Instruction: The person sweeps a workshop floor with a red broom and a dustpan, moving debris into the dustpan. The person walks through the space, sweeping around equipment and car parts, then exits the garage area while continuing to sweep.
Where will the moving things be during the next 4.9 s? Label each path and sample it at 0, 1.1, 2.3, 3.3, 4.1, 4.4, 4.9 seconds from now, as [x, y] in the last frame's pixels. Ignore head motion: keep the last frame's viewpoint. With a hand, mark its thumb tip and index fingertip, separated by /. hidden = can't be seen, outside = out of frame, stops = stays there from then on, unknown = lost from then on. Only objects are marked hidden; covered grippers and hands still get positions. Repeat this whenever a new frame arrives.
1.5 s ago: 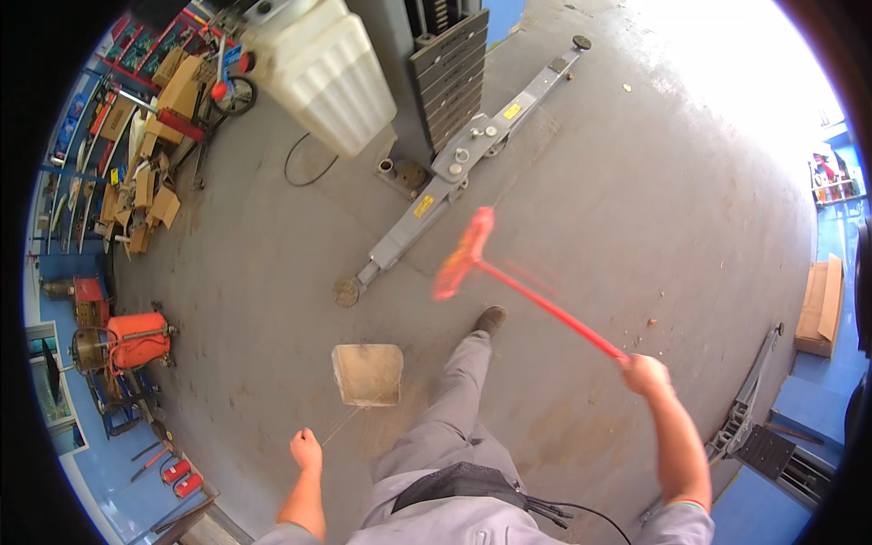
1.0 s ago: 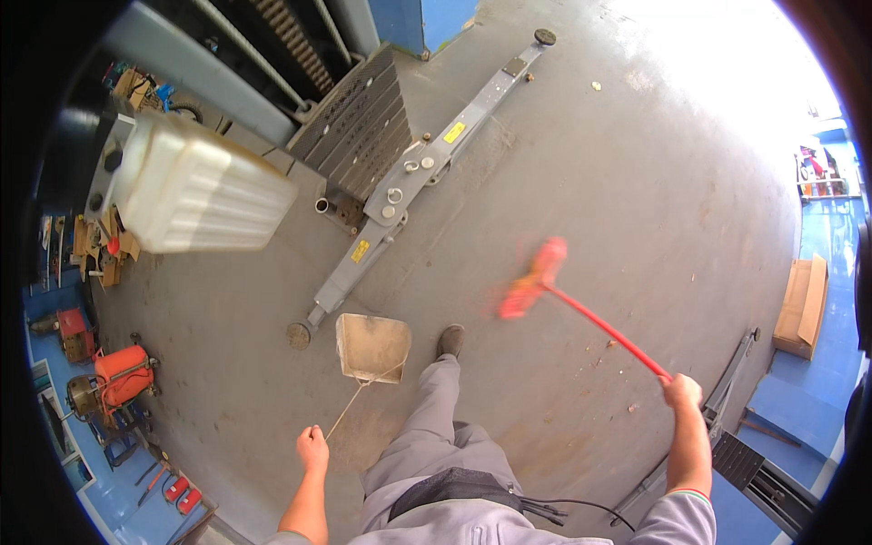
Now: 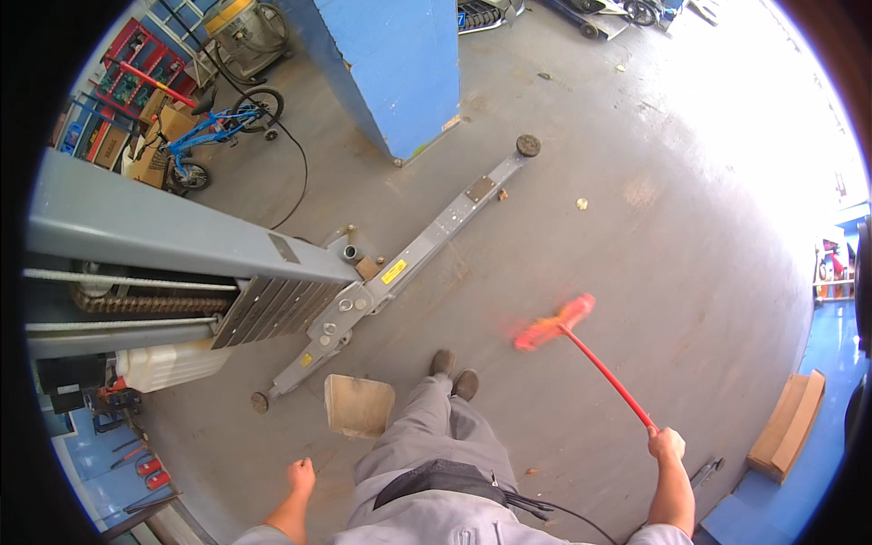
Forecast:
red broom: [595, 361] [660, 206] [350, 138] [483, 121] [627, 88] [512, 45] [547, 78]
long-handled metal dustpan: [360, 406] [435, 303] [517, 309] [456, 274] [492, 149] [511, 103] [518, 70]
left hand: [307, 459]/[306, 469] [422, 386]/[424, 397] [603, 369]/[619, 375] [523, 353]/[534, 361] [522, 198]/[533, 209] [543, 130]/[557, 136] [552, 91]/[562, 96]
right hand: [649, 428]/[659, 440] [754, 278]/[766, 296] [395, 156]/[405, 166] [556, 80]/[565, 78] [699, 89]/[713, 97] [571, 65]/[577, 74] [623, 94]/[632, 100]

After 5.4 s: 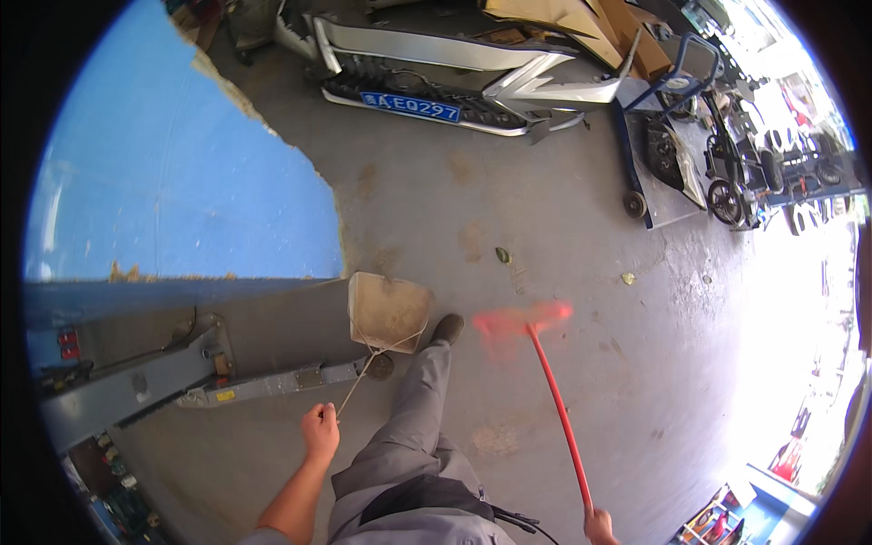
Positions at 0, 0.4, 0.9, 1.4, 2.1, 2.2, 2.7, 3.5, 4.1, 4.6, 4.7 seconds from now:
red broom: [555, 387] [495, 191] [593, 419] [590, 195] [660, 352] [663, 291] [653, 138] [708, 358] [700, 284] [721, 413] [726, 389]
long-handled metal dustpan: [390, 313] [420, 269] [427, 247] [471, 230] [544, 194] [551, 190] [552, 177] [592, 170] [663, 189] [694, 251] [697, 259]
left hand: [328, 404]/[329, 420] [342, 356]/[345, 372] [360, 308]/[360, 326] [396, 282]/[397, 300] [492, 210]/[492, 224] [500, 203]/[500, 216] [512, 190]/[517, 200] [562, 143]/[559, 145] [655, 166]/[653, 168] [694, 227]/[689, 227] [698, 236]/[693, 237]
right hand: [587, 506]/[586, 520] [523, 274]/[522, 295] [624, 495]/[624, 516] [618, 275]/[614, 293] [700, 435]/[697, 452] [712, 375]/[711, 395] [696, 176]/[700, 193] [734, 402]/[733, 420] [717, 349]/[713, 366] [730, 459]/[724, 474] [732, 442]/[725, 456]

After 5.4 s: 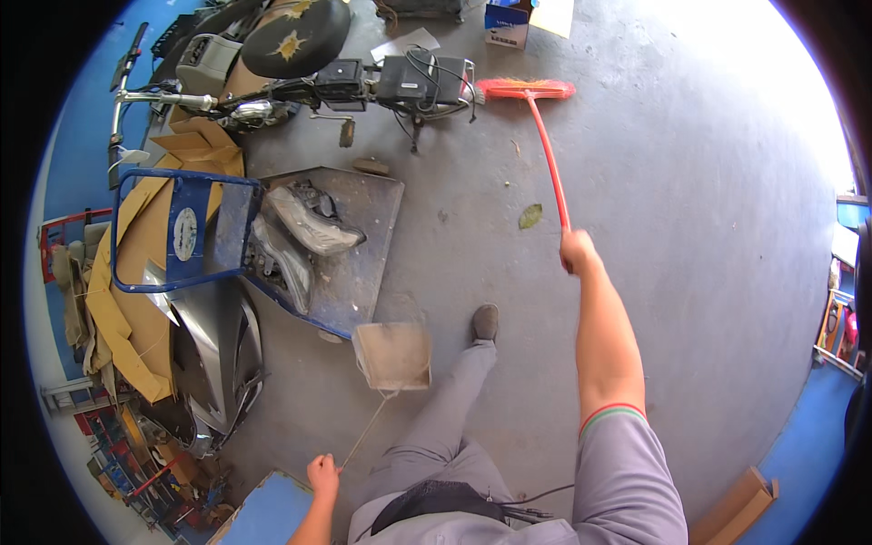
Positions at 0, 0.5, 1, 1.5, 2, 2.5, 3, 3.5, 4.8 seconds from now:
red broom: [546, 143] [637, 444] [675, 381] [720, 290] [790, 224] [756, 110] outside outside [783, 137]
long-handled metal dustpan: [392, 357] [421, 331] [479, 302] [594, 276] [665, 176] [643, 71] [626, 30] [635, 13] [611, 25]
left hand: [328, 455]/[330, 470] [353, 407]/[347, 421] [402, 368]/[392, 380] [496, 306]/[481, 332] [586, 190]/[571, 211] [632, 81]/[625, 95] [649, 55]/[653, 66] [668, 24]/[677, 31] [626, 43]/[628, 54]
right hand: [565, 234]/[561, 254] [652, 529]/[654, 538] [668, 492]/[664, 500] [702, 425]/[689, 443] [772, 380]/[772, 394] [796, 215]/[798, 227] [684, 14]/[688, 24] [689, 24]/[695, 33] [825, 180]/[832, 195]

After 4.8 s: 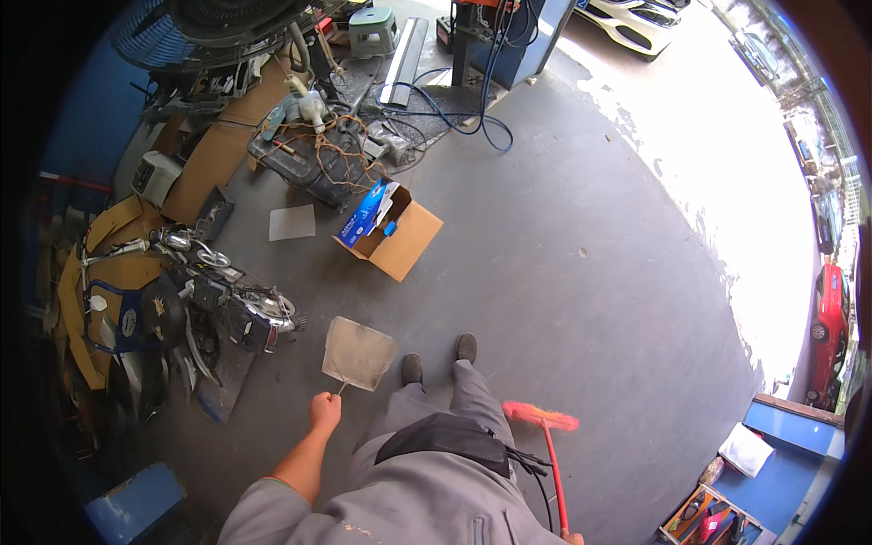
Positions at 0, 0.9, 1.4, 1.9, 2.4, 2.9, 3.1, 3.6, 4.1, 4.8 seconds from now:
red broom: [555, 461] [637, 135] [611, 102] [595, 91] [609, 87] [583, 87] [611, 121] [613, 104] [635, 182] [634, 91]
long-handled metal dustpan: [358, 354] [552, 219] [571, 159] [525, 159] [516, 168] [521, 153] [527, 148] [524, 156] [521, 145] [557, 115]
crumpled white paper scrap: [531, 80] [531, 80] [531, 80] [531, 80] [529, 92] [527, 104] [576, 202] [633, 454] stops
left hand: [335, 396]/[331, 406] [522, 279]/[519, 291] [557, 220]/[558, 233] [523, 209]/[524, 219] [505, 194]/[503, 203] [503, 191]/[505, 199] [507, 180]/[508, 187] [503, 180]/[500, 188] [502, 168]/[499, 175] [539, 128]/[537, 132]
right hand: [562, 521]/[561, 534] [638, 174]/[636, 175] [610, 140]/[609, 142] [618, 131]/[620, 139] [651, 126]/[655, 133] [637, 115]/[642, 122] [669, 155]/[676, 164] [657, 151]/[661, 164] [687, 232]/[693, 243] [652, 135]/[654, 141]

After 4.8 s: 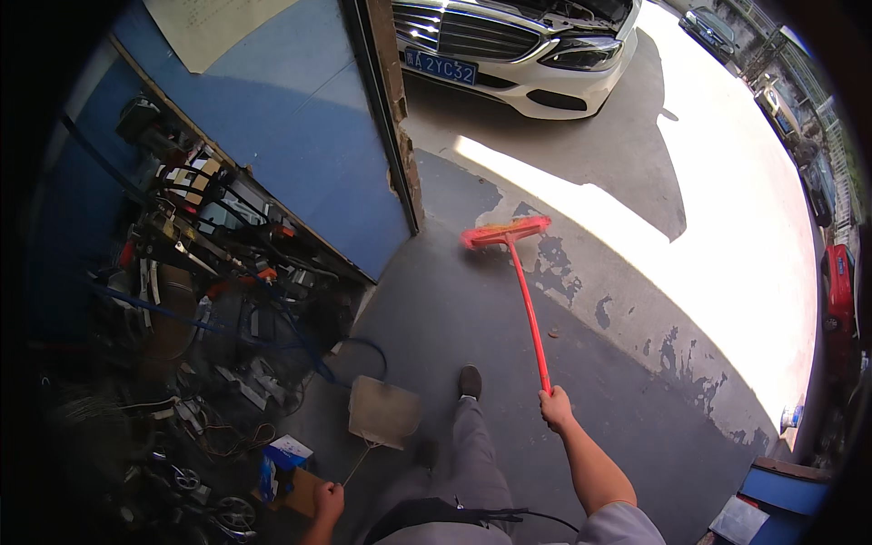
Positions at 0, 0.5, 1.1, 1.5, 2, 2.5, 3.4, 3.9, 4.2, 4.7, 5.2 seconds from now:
red broom: [526, 294] [489, 224] [571, 526] [566, 523] [525, 542] outside outside [677, 449] [651, 517] outside [728, 476]
long-handled metal dustpan: [383, 413] [421, 364] [441, 362] [450, 390] [499, 454] [543, 504] [575, 498] [610, 490] [625, 492] [664, 489] [699, 482]
left hand: [338, 485]/[334, 496] [362, 453]/[355, 467] [362, 391]/[351, 399] [372, 400]/[358, 403] [414, 481]/[405, 490] [487, 514]/[480, 523] [533, 527]/[525, 534] [572, 541]/outside [602, 527]/[599, 538] [652, 499]/[645, 503] [699, 485]/[694, 487]
right hand: [540, 394]/[544, 399] [514, 293]/[514, 307] outside outside outside outside outside [650, 503]/[638, 508] outside outside [705, 518]/[696, 523]

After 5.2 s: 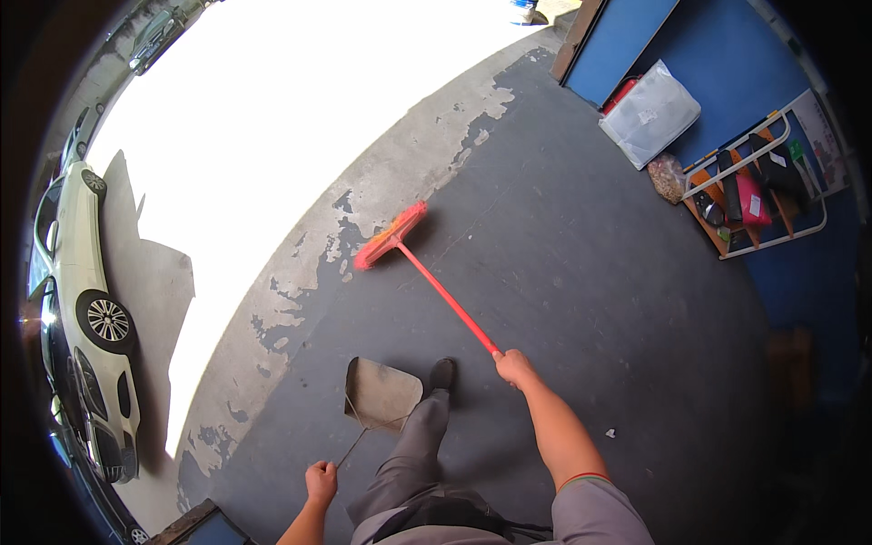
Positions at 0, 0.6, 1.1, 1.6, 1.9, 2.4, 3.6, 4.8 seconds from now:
red broom: [433, 281] [656, 408] [526, 175] [697, 316] [654, 227] [580, 79] [696, 226] [742, 265]
long-handled metal dustpan: [383, 395] [398, 317] [440, 265] [505, 195] [534, 160] [537, 129] [646, 152] [707, 219]
left hand: [331, 464]/[330, 473] [348, 386]/[346, 398] [383, 327]/[380, 343] [467, 221]/[460, 234] [506, 175]/[499, 185] [516, 124]/[512, 128] [634, 115]/[633, 118] [712, 187]/[714, 189]
right hand: [500, 356]/[506, 371] [685, 459]/[688, 475] [585, 237]/[590, 253] [735, 355]/[737, 364] [706, 290]/[705, 303] [603, 116]/[603, 129] [729, 279]/[727, 295] [761, 311]/[760, 323]

